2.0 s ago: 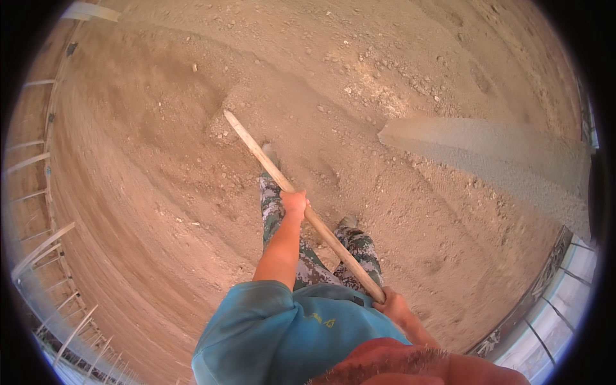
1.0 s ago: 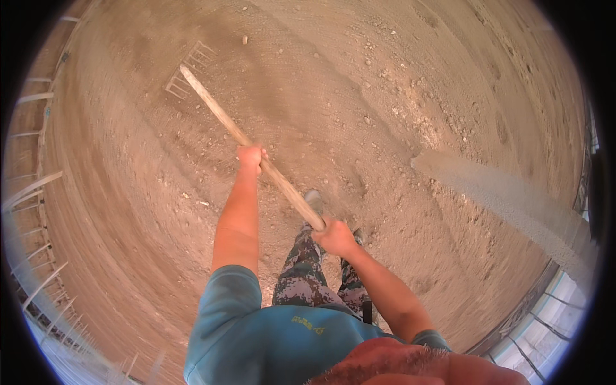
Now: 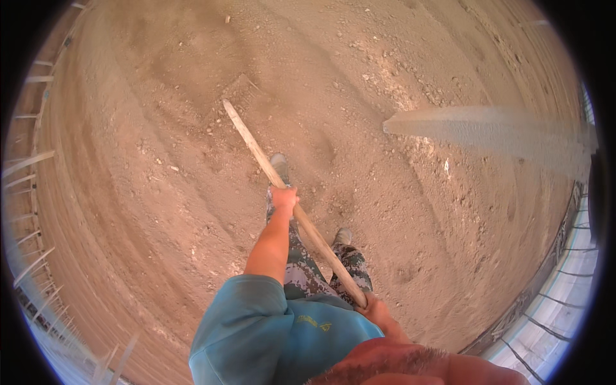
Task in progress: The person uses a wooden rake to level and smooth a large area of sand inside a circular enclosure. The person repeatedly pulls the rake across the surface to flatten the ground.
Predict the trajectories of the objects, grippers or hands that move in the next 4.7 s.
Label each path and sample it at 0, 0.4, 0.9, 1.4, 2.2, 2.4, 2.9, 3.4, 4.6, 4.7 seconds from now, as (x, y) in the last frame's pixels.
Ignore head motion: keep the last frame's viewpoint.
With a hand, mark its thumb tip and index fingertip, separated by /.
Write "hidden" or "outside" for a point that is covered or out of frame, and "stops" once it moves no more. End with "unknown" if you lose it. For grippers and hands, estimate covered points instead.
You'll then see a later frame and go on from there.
rake with wooden handle: (275, 178) (330, 247) (231, 189) (212, 195) (349, 283) (378, 293) (347, 202) (351, 83) (395, 295) (389, 303)
left hand: (296, 187)/(283, 186) (357, 267)/(343, 265) (252, 194)/(249, 196) (233, 204)/(220, 198) (362, 281)/(350, 281) (393, 297)/(382, 297) (354, 203)/(346, 201) (359, 93)/(359, 96) (402, 297)/(392, 296) (403, 312)/(392, 311)
right hand: (357, 308)/(361, 299) (399, 354)/(404, 350) (301, 293)/(309, 282) (260, 281)/(269, 276) (413, 351)/(415, 345) (433, 355)/(435, 351) (415, 287)/(417, 279) (382, 138)/(387, 144) (427, 363)/(428, 359) (425, 371)/(427, 367)

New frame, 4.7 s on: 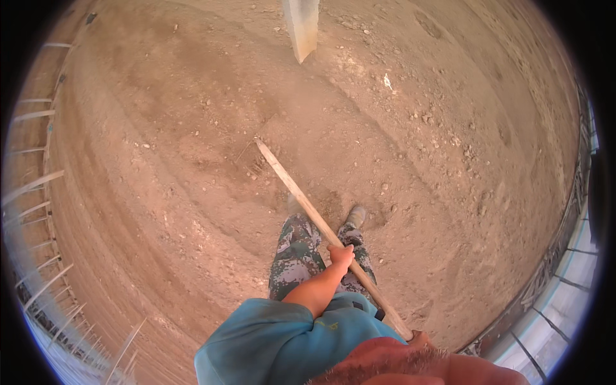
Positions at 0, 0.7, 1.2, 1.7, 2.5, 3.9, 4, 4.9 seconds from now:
rake with wooden handle: (325, 230) (185, 132) (226, 169) (312, 242) (251, 232) (363, 298) (376, 303) (351, 180)
left hand: (352, 244)/(337, 245) (211, 136)/(206, 137) (253, 179)/(241, 176) (328, 240)/(315, 240) (269, 230)/(264, 231) (370, 291)/(361, 293) (386, 298)/(380, 299) (355, 178)/(352, 180)
right hand: (403, 340)/(408, 335) (216, 179)/(226, 180) (279, 259)/(289, 253) (382, 333)/(385, 325) (325, 319)/(331, 313) (418, 353)/(421, 347) (430, 354)/(433, 349) (423, 252)/(420, 243)

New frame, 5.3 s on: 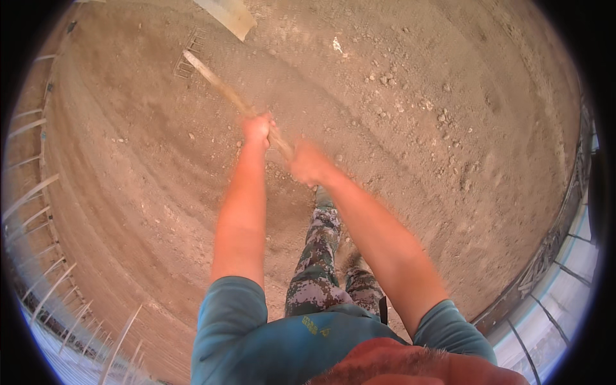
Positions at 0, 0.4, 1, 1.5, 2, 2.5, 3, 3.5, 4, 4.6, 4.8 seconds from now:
rake with wooden handle: (242, 104) (298, 173) (370, 271) (377, 295) (279, 261) (274, 262) (350, 299) (386, 317) (294, 314) (304, 303) (316, 314)
left hand: (269, 109)/(267, 112) (308, 175)/(301, 176) (375, 265)/(364, 265) (395, 301)/(386, 302) (292, 246)/(287, 247) (302, 262)/(292, 258) (361, 289)/(354, 288) (402, 322)/(399, 324) (305, 301)/(303, 301) (321, 300)/(306, 293) (328, 305)/(313, 302)
right hand: (288, 167)/(296, 166) (362, 283)/(366, 275) (417, 348)/(419, 341) (428, 362)/(430, 358) (350, 325)/(353, 315) (317, 319)/(322, 313) (395, 357)/(398, 351) (425, 369)/(428, 366) (345, 348)/(350, 343) (347, 351)/(352, 346) (367, 361)/(370, 355)

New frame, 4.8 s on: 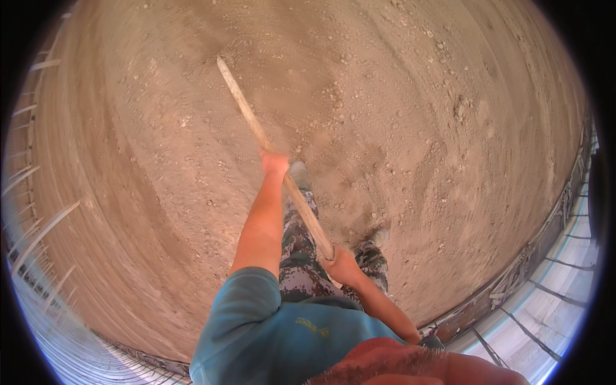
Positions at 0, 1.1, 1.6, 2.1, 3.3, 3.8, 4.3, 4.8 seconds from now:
rake with wooden handle: (265, 141) (383, 234) (364, 46) (395, 53) (430, 258) (390, 146) (375, 102) (409, 212)
left hand: (283, 156)/(263, 151) (403, 251)/(399, 252) (363, 59)/(360, 62) (398, 77)/(395, 78) (440, 267)/(428, 267) (378, 148)/(373, 149) (372, 121)/(359, 117) (415, 218)/(411, 220)
right hand: (325, 260)/(332, 253) (437, 324)/(438, 321) (424, 153)/(421, 150) (431, 130)/(431, 138) (463, 335)/(463, 332) (447, 253)/(445, 247) (419, 188)/(416, 185) (453, 310)/(454, 305)

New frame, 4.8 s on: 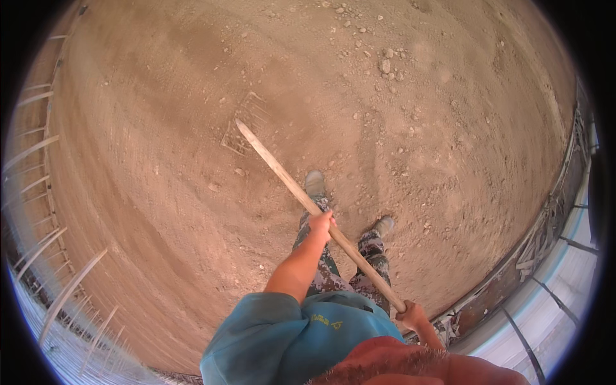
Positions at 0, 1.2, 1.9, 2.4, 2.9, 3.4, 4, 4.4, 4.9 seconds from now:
rake with wooden handle: (311, 206) (319, 142) (375, 235) (361, 246) (381, 282) (382, 307) (293, 244) (290, 245) (344, 291)
left hand: (331, 209)/(327, 212) (322, 139)/(321, 145) (381, 231)/(377, 233) (365, 238)/(355, 234) (383, 270)/(381, 275) (396, 314)/(393, 317) (308, 232)/(300, 231) (309, 244)/(299, 240) (357, 285)/(345, 283)
right hand: (397, 314)/(402, 308) (377, 247)/(383, 241) (407, 323)/(411, 318) (382, 330)/(387, 324) (401, 353)/(405, 348) (412, 372)/(416, 368) (343, 306)/(348, 296) (329, 307)/(333, 299) (389, 351)/(390, 342)

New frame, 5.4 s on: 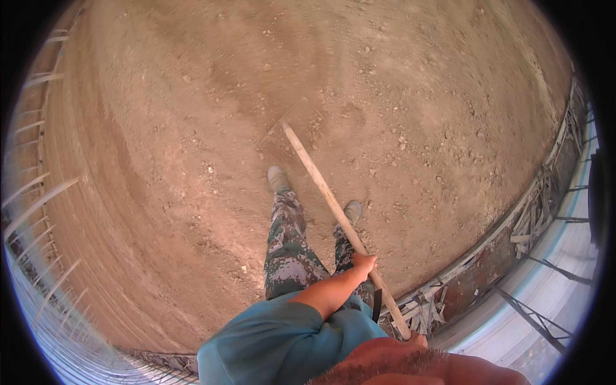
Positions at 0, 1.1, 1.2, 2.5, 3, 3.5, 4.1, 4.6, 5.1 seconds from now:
rake with wooden handle: (344, 222) (203, 119) (207, 122) (312, 208) (384, 262) (351, 245) (375, 236) (323, 166) (297, 72)
left hand: (375, 254)/(367, 256) (224, 125)/(215, 123) (228, 129)/(218, 127) (326, 211)/(322, 213) (407, 269)/(398, 269) (372, 250)/(370, 252) (398, 255)/(394, 257) (343, 183)/(340, 185) (319, 88)/(314, 92)
right hand: (404, 340)/(410, 335) (236, 198)/(249, 192) (242, 207)/(255, 201) (390, 295)/(395, 290) (460, 333)/(464, 327) (426, 318)/(431, 314) (432, 338)/(437, 335) (393, 286)/(398, 284) (344, 140)/(351, 140)

